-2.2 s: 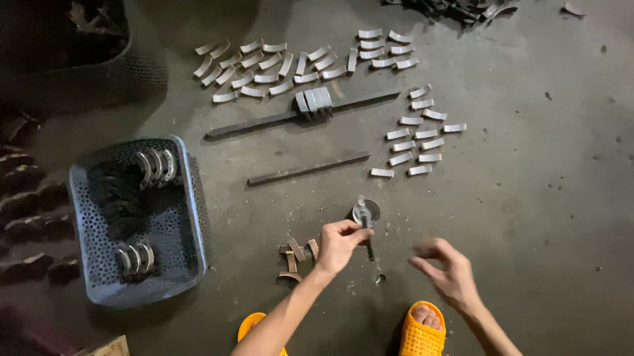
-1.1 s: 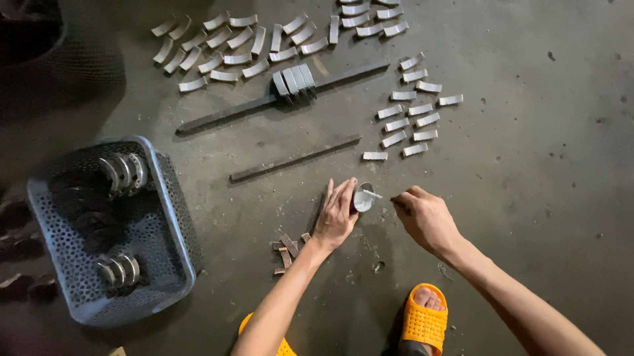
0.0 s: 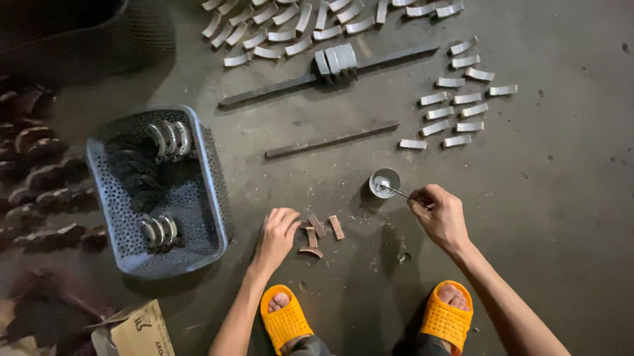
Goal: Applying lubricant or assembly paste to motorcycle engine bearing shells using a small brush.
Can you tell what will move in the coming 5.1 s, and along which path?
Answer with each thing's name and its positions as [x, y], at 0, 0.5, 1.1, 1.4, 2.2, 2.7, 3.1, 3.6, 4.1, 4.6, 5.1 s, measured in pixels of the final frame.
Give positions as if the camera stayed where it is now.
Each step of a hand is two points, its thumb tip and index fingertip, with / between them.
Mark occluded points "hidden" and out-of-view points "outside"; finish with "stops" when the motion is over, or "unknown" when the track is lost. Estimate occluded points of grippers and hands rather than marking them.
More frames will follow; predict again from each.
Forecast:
flat metal paste applicator: [402, 194] [399, 197] [394, 193] [392, 189] [385, 194] [419, 164] [379, 159] [373, 192] [389, 195] [491, 156] [448, 162]
small curved bearing shell: [311, 237] [306, 235] [297, 194] [344, 188] [369, 187] [362, 195] [371, 198] [367, 183] [371, 186] [401, 160] [446, 154]
left hand: [301, 221]/[303, 215] [296, 231]/[298, 230] [294, 203]/[287, 194] [340, 203]/[330, 195] [371, 204]/[358, 207] [348, 190]/[349, 182] [369, 202]/[361, 178] [363, 200]/[351, 194] [370, 202]/[361, 201] [391, 176]/[384, 163] [392, 166]/[390, 166]
right hand: [411, 202]/[416, 200] [405, 206]/[409, 200] [398, 201]/[401, 194] [401, 203]/[393, 206] [397, 204]/[390, 207] [420, 183]/[417, 177] [381, 184]/[383, 174] [390, 206]/[382, 210] [401, 205]/[394, 208] [493, 177]/[481, 177] [459, 178]/[453, 176]

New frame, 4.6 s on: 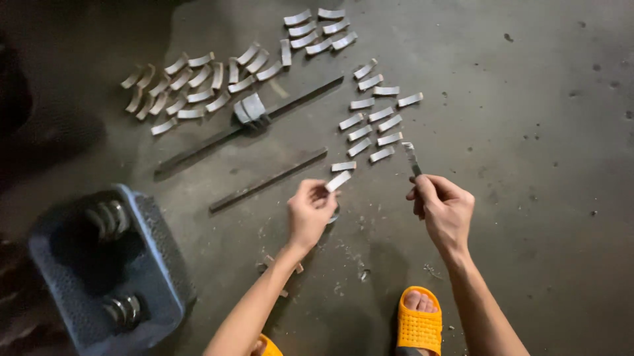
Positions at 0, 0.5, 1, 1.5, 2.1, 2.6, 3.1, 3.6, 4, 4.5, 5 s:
flat metal paste applicator: [413, 163] [380, 175] [323, 197] [303, 217] [311, 219] [330, 186] [306, 185] [303, 220] [309, 220] [389, 171] [438, 166]
small curved bearing shell: [338, 181] [386, 167] stops
small curved bearing shell: hidden hidden hidden [270, 216] [276, 222] [280, 234] [294, 228] [278, 217] [280, 218] [311, 197] [412, 139]
left hand: [335, 197]/[326, 186] [338, 186]/[335, 187] [287, 255]/[290, 255] [288, 230]/[274, 226] [292, 231]/[281, 232] [276, 223]/[279, 212] [304, 237]/[289, 217] [291, 228]/[281, 226] [292, 228]/[283, 231] [309, 210]/[302, 202] [400, 151]/[401, 144]
right hand: [420, 182]/[410, 183] [393, 188]/[388, 187] [334, 207]/[332, 202] [317, 227]/[312, 236] [322, 222]/[318, 226] [336, 204]/[332, 204] [311, 208]/[311, 198] [317, 228]/[314, 236] [322, 226]/[318, 232] [395, 185]/[386, 190] [443, 181]/[435, 185]

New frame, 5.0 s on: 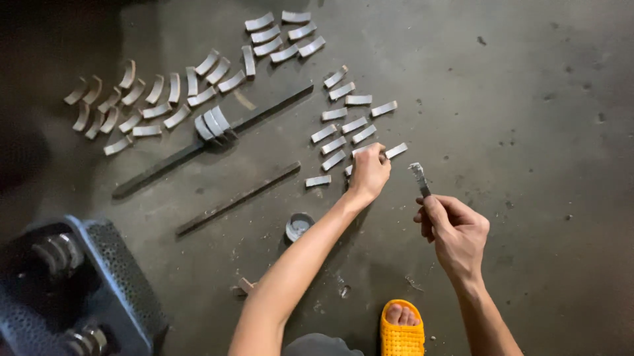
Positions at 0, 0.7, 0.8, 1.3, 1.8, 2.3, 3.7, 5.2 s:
flat metal paste applicator: [422, 183] [304, 218] [300, 225] [301, 238] [282, 250] [285, 258] [284, 248] [411, 185]
small curved bearing shell: [396, 150] [396, 166] stops
small curved bearing shell: [246, 286] [233, 280] [232, 279] [223, 275] [246, 272] [248, 277] [262, 255] [394, 141]
left hand: [385, 160]/[385, 152] [269, 299]/[265, 287] [264, 291]/[262, 286] [246, 266]/[247, 255] [268, 266]/[255, 270] [274, 270]/[259, 276] [276, 261]/[262, 259] [376, 145]/[375, 135]
right hand: [427, 200]/[419, 203] [317, 229]/[312, 231] [314, 234]/[309, 236] [314, 245]/[310, 242] [298, 263]/[297, 273] [301, 263]/[298, 269] [300, 258]/[301, 267] [412, 199]/[403, 201]

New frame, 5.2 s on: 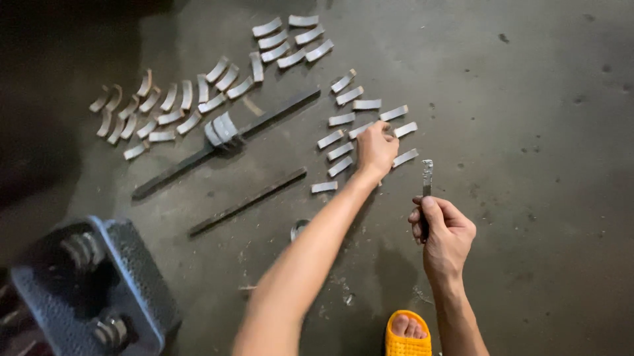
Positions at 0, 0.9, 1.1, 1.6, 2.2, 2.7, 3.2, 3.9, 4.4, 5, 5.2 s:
flat metal paste applicator: [427, 184] [301, 249] [313, 237] [324, 237] [336, 236] [334, 253] [332, 241] [313, 254] [314, 247] [268, 246] [291, 226]
small curved bearing shell: hidden [255, 269] [259, 252] [262, 251] [262, 251] [263, 248] [267, 251] [277, 261] [280, 265] [280, 287] [288, 269]
left hand: [392, 141]/[392, 131] [260, 278]/[256, 268] [260, 261]/[252, 251] [333, 248]/[305, 212] [326, 257]/[293, 222] [266, 256]/[253, 237] [269, 262]/[261, 255] [292, 274]/[276, 276] [293, 280]/[279, 284] [280, 265]/[286, 237] [296, 278]/[277, 259]
right hand: [428, 199]/[418, 201] [310, 259]/[310, 254] [325, 251]/[322, 249] [351, 231]/[356, 235] [351, 245]/[354, 242] [351, 263]/[354, 258] [343, 257]/[340, 256] [326, 265]/[324, 272] [331, 256]/[324, 257] [284, 269]/[282, 255] [302, 249]/[302, 237]

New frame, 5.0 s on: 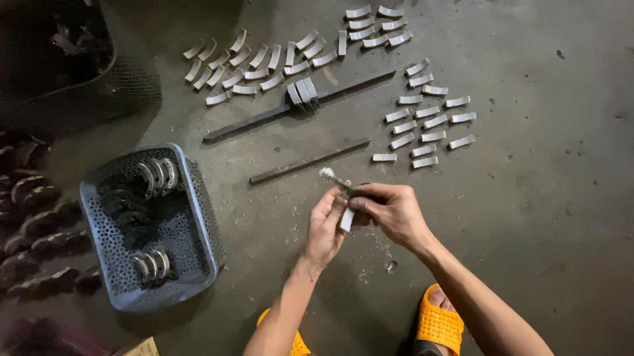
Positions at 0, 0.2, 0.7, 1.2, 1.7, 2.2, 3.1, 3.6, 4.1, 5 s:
flat metal paste applicator: [340, 182] [361, 169] [357, 199] [369, 193] [377, 193] [378, 190] [375, 193] [372, 197] [365, 201] [363, 180]
small curved bearing shell: [348, 218] [357, 202] [343, 190] [352, 193] [414, 104] [459, 91] stops
small curved bearing shell: [299, 272] [299, 272] [299, 272] [299, 272] [299, 272] [299, 272] [319, 249] [326, 192] [342, 200] [342, 222]
left hand: [346, 201]/[349, 183] [358, 216]/[343, 197] [346, 205]/[334, 203] [352, 211]/[343, 209] [399, 118]/[399, 107] [416, 98]/[415, 90] [318, 255]/[315, 247] [324, 210]/[318, 204] [344, 216]/[334, 215] [335, 210]/[340, 195]
right hand: [352, 203]/[350, 192] [368, 189]/[367, 181] [372, 210]/[366, 213] [382, 200]/[377, 202] [387, 205]/[384, 203] [387, 205]/[385, 200] [384, 203]/[383, 199] [385, 212]/[377, 222] [378, 212]/[373, 221] [371, 201]/[369, 194]

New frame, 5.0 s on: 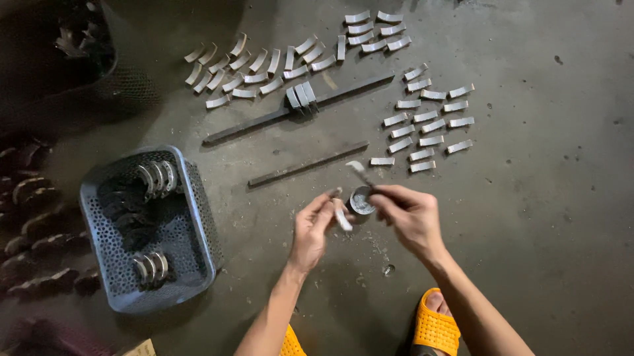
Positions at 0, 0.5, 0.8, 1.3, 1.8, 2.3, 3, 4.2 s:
flat metal paste applicator: [364, 177] [357, 170] [360, 189] [357, 202] [459, 167] [480, 158] [318, 196] [341, 240]
small curved bearing shell: [343, 218] [351, 203] [340, 190] [342, 191] [381, 174] [455, 173] stops
crescent-shaped metal brake shoe: hidden hidden hidden hidden hidden hidden [129, 229] [323, 219]
left hand: [336, 206]/[341, 191] [351, 216]/[343, 206] [345, 205]/[333, 203] [342, 206]/[333, 207] [367, 192]/[364, 179] [422, 184]/[423, 174] [132, 226]/[130, 233] [330, 261]/[325, 245]
right hand: [371, 198]/[369, 191] [363, 191]/[364, 186] [373, 202]/[369, 211] [375, 210]/[371, 214] [465, 183]/[455, 186] [480, 176]/[474, 176] [329, 209]/[329, 199] [362, 248]/[359, 256]

